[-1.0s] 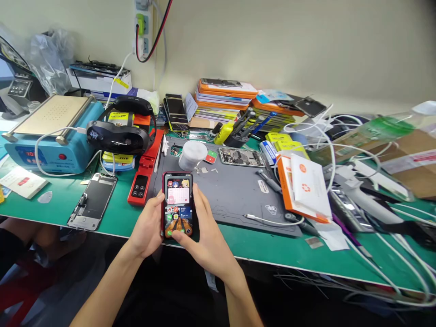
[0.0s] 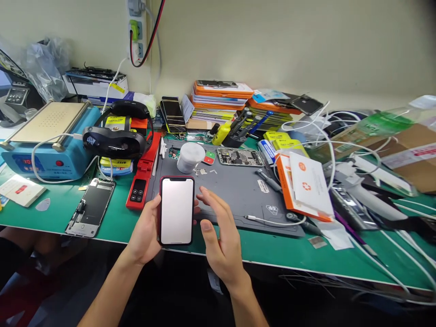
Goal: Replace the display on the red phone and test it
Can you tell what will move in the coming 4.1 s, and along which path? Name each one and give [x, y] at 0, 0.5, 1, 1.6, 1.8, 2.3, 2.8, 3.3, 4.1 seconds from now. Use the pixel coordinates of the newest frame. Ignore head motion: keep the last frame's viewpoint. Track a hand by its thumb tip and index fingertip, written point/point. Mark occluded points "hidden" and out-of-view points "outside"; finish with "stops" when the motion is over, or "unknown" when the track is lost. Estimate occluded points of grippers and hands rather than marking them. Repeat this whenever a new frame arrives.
right hand: [201, 219]/[201, 191] [188, 215]/[191, 181] [188, 253]/[192, 220] [185, 253]/[192, 226] [185, 253]/[192, 226] [197, 252]/[188, 230] [198, 257]/[189, 224] [200, 259]/[186, 235] [203, 257]/[186, 241]

